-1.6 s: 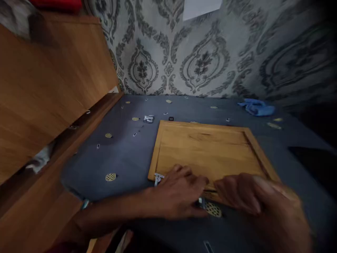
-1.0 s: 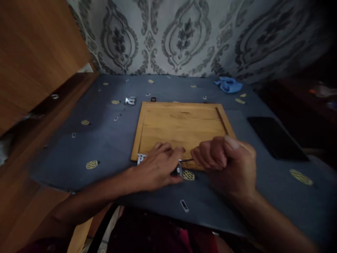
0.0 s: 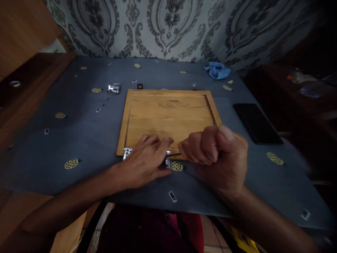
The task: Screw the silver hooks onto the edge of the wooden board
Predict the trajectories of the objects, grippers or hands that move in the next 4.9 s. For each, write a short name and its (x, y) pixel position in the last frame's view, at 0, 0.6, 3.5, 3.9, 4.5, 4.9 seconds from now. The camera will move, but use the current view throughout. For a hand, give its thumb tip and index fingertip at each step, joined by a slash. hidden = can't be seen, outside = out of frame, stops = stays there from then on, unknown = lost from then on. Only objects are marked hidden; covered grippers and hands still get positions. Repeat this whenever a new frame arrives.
yellow and black screwdriver: (177, 154) (193, 144) hidden (194, 132) (201, 143) (195, 144)
right hand: (216, 124)/(216, 163) (205, 139)/(184, 149) unknown

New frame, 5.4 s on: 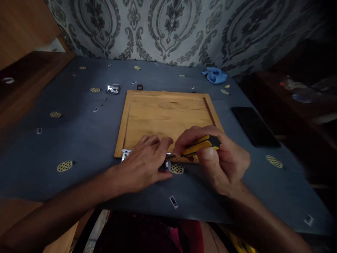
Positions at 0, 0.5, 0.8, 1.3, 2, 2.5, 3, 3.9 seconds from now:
yellow and black screwdriver: (195, 147) (195, 143) (191, 143) (193, 142) (194, 140) (190, 140) (190, 140) (193, 139)
right hand: (202, 148)/(181, 147) (188, 147)/(186, 143) (202, 141)/(178, 133) unknown

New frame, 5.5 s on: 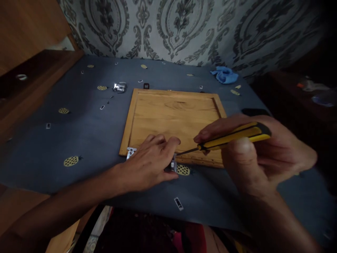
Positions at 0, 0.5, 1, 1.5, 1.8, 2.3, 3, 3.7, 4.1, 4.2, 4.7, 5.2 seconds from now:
yellow and black screwdriver: (225, 141) (204, 145) (203, 146) (207, 148) (207, 151) (210, 152) (209, 154) (247, 138) (214, 141) (210, 141) (210, 145) (214, 155)
right hand: (222, 138)/(207, 138) (199, 143)/(191, 142) (190, 150)/(193, 146) (204, 152)/(196, 143) (199, 156)/(197, 146) (201, 164)/(197, 147) (194, 165)/(196, 154) (247, 131)/(239, 131) (204, 136)/(211, 139) (197, 137)/(204, 140) (197, 145)/(204, 146) (205, 166)/(194, 154)

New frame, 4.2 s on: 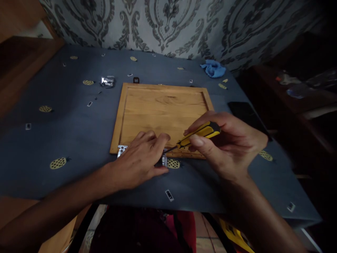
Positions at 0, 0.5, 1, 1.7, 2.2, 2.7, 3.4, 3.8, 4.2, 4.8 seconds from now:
yellow and black screwdriver: (196, 137) (196, 141) (199, 151) (195, 146) (203, 136) (196, 137) (195, 137) (199, 135) (194, 138) (197, 140)
right hand: (184, 133)/(190, 136) (183, 141)/(190, 142) (190, 161)/(181, 150) (179, 155)/(181, 150) (190, 137)/(193, 140) (182, 142)/(185, 142) (181, 141)/(188, 141) (183, 137)/(191, 140) (178, 144)/(186, 141) (185, 151)/(180, 141)

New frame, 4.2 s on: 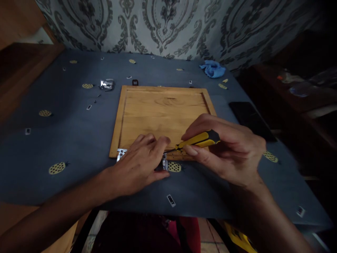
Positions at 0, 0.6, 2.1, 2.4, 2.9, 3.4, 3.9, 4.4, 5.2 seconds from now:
yellow and black screwdriver: (195, 142) (198, 144) (202, 142) (196, 144) (192, 145) (193, 150) (224, 143) (197, 141) (196, 146)
right hand: (178, 148)/(186, 145) (185, 155)/(180, 145) (180, 148)/(191, 152) (176, 147)/(182, 150) (172, 156)/(179, 151) (174, 158)/(179, 155) (197, 145)/(199, 148) (182, 145)/(186, 149) (180, 154)/(178, 150)

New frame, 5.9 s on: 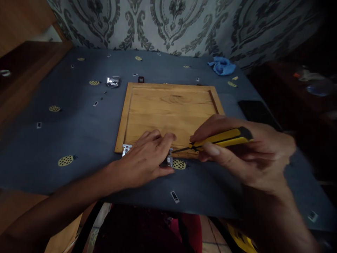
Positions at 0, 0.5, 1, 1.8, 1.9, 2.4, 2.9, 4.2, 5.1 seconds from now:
yellow and black screwdriver: (215, 141) (205, 144) (230, 139) (199, 138) (199, 139) (197, 138) (199, 140) (216, 136) (199, 136)
left hand: (172, 169)/(175, 147) (172, 168)/(175, 147) (172, 170)/(175, 146) (172, 169)/(175, 148) (172, 171)/(175, 147) (142, 152)/(140, 130) (172, 172)/(174, 148) (173, 168)/(173, 147) (173, 169)/(173, 146)
right hand: (196, 143)/(197, 144) (186, 149)/(185, 147) (203, 137)/(205, 140) (181, 140)/(186, 143) (181, 140)/(186, 143) (183, 137)/(186, 144) (183, 142)/(188, 147) (197, 137)/(198, 141) (175, 140)/(186, 141)

